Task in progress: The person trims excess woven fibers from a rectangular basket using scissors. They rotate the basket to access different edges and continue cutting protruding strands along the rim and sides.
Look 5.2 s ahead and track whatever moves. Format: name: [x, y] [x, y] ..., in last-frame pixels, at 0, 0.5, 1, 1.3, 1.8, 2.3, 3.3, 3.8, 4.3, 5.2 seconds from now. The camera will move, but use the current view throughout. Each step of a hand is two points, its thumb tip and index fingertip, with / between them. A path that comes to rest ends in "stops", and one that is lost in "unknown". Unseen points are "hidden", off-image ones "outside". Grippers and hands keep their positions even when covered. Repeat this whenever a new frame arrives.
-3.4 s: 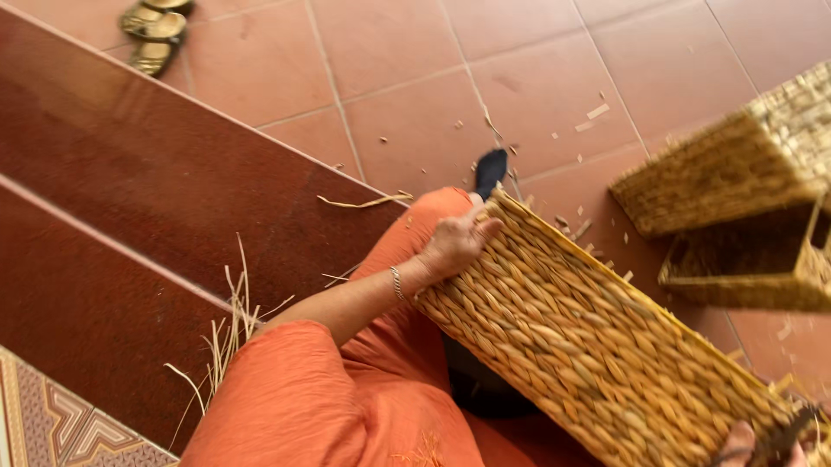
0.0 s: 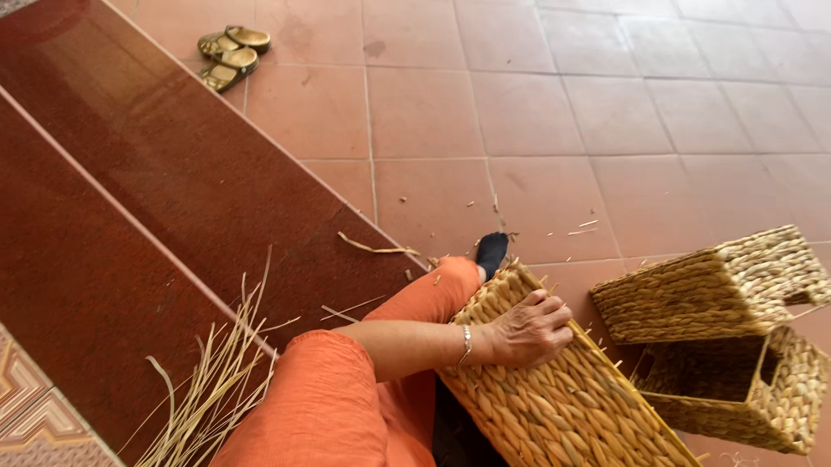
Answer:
large rectangular woven basket with yellow wire rim: [565, 389] [558, 387] [591, 434] [575, 459] [553, 450] [575, 452] [575, 431] [573, 423] [577, 433] [543, 439]
dark all-metal scissors: hidden hidden outside outside outside outside [596, 356] [580, 340] [576, 358] outside
left hand: [556, 345]/[555, 337] [563, 341]/[557, 337] [556, 343]/[554, 340] [546, 357]/[544, 355] [526, 297]/[532, 288] [540, 301]/[535, 305] [538, 312]/[532, 307] [539, 314]/[531, 308] [534, 313]/[528, 306] [514, 284]/[510, 292]

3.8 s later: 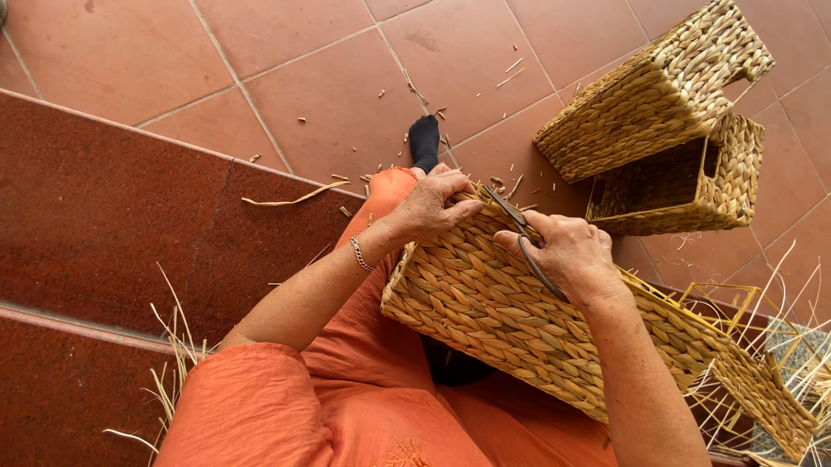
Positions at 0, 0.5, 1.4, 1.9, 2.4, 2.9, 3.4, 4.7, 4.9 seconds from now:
large rectangular woven basket with yellow wire rim: [539, 298] [545, 305] [517, 313] [514, 316] [517, 317] [517, 317] [520, 314] [493, 304] [496, 301]
dark all-metal scissors: [523, 233] [525, 250] outside [682, 374] [676, 362] [683, 362] outside outside outside
left hand: [478, 205]/[469, 201] [473, 206]/[466, 200] [442, 184]/[441, 193] [437, 190]/[429, 202] [439, 192]/[427, 203] [440, 189]/[428, 200] [439, 174]/[430, 193] [428, 178]/[421, 192] [422, 175]/[428, 182]
right hand: [498, 238]/[520, 226] [498, 239]/[532, 235] outside [628, 365]/[674, 340] [625, 361]/[668, 333] [631, 355]/[677, 333] [685, 451]/[696, 457] [800, 356]/[818, 339] outside

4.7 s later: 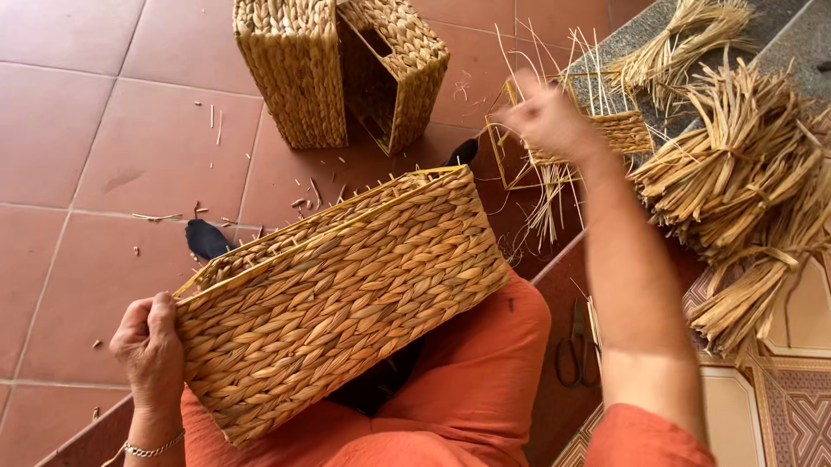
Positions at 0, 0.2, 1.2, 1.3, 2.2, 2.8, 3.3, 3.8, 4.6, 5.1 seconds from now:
large rectangular woven basket with yellow wire rim: [340, 301] [336, 299] [302, 201] [299, 200] [310, 214] [310, 216] [316, 212] [323, 231] [259, 376] [231, 378]
left hand: [163, 296]/[176, 307] [146, 304]/[163, 299] [161, 304]/[141, 267] [163, 287]/[159, 268] [193, 298]/[175, 278] [193, 295]/[182, 281] [189, 264]/[188, 254] [258, 213]/[284, 212] [142, 367]/[152, 349] [124, 354]/[125, 350]
right hand: [497, 118]/[504, 92] [617, 39]/[633, 21] [467, 180]/[442, 186] [452, 195]/[434, 198] [423, 163]/[426, 169] [415, 168]/[418, 171] [424, 171]/[428, 169] [403, 181]/[398, 177] [284, 414]/[276, 324] [195, 393]/[159, 390]

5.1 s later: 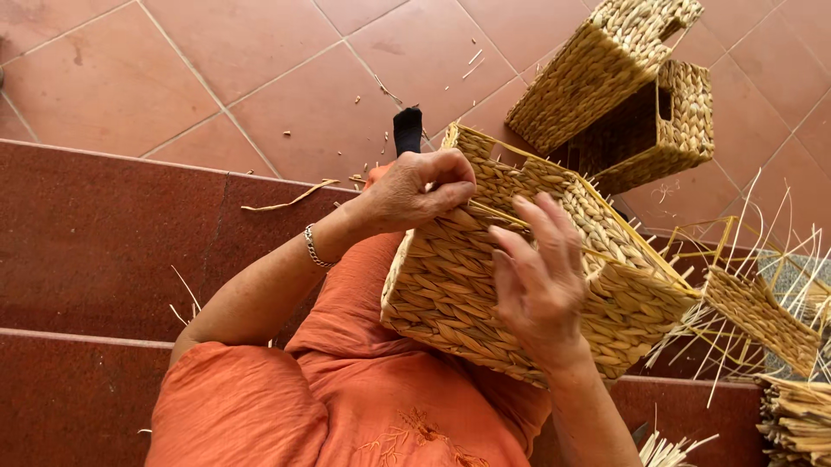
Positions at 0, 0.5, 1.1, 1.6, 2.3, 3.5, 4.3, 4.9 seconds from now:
large rectangular woven basket with yellow wire rim: [532, 266] [527, 240] [534, 249] [570, 273] [601, 289] [625, 312] [608, 309] [603, 304]
left hand: [473, 191]/[469, 188] [443, 201]/[455, 180] [445, 192]/[452, 173] [522, 208]/[550, 177] [646, 304]/[703, 297] [638, 312]/[661, 314] [642, 313]/[653, 302] [628, 312]/[629, 304]
right hand: [502, 254]/[504, 234] [475, 223]/[465, 196] [476, 224]/[467, 194] [686, 315]/[717, 304] [681, 323]/[704, 307] [699, 360]/[723, 358] [665, 354]/[697, 345] [661, 359]/[701, 341]

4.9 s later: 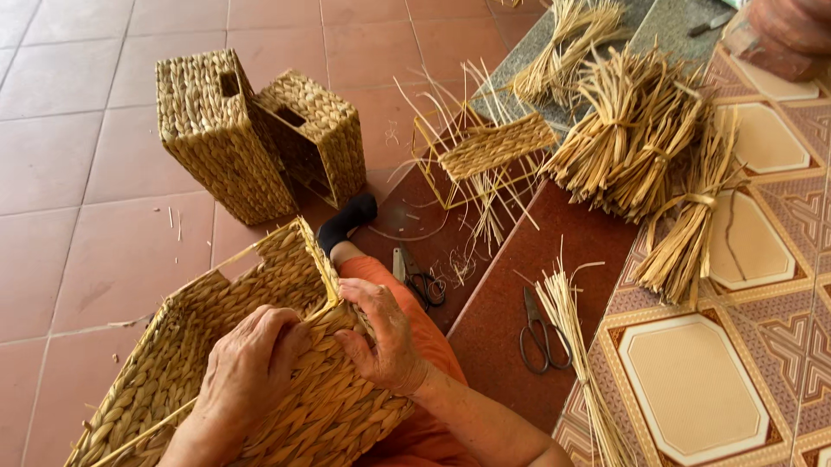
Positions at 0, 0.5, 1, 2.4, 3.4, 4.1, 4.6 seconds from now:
large rectangular woven basket with yellow wire rim: [253, 363] [220, 380] [207, 386] [235, 299] [284, 302] [281, 309] [277, 307]
left hand: [296, 328]/[291, 323] [288, 328]/[278, 328] [315, 330]/[293, 325] [20, 334]/[40, 360] [140, 304]/[142, 300] [367, 220]/[366, 206] [367, 231]/[365, 217]
right hand: [338, 332]/[344, 288] [331, 340]/[341, 293] [334, 350]/[344, 308] [354, 196]/[376, 196] [375, 237]/[380, 208] [376, 225]/[365, 202] [378, 233]/[366, 211]

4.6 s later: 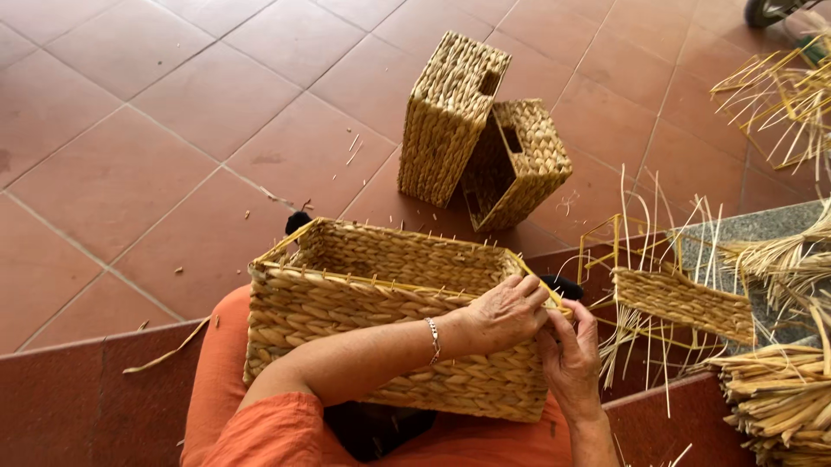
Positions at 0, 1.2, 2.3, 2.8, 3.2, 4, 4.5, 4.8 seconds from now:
left hand: [528, 322]/[536, 308] [493, 327]/[515, 311] [487, 315]/[492, 306] [453, 337]/[482, 306] [456, 328]/[481, 305] [440, 306]/[442, 295] [437, 308]/[445, 290] [428, 306]/[438, 294]
right hand: [535, 330]/[545, 307] [534, 331]/[527, 309] [522, 337]/[508, 314] [518, 335]/[498, 316] [511, 332]/[497, 313] [485, 328]/[467, 302] [479, 321]/[456, 299] [477, 322]/[459, 305]

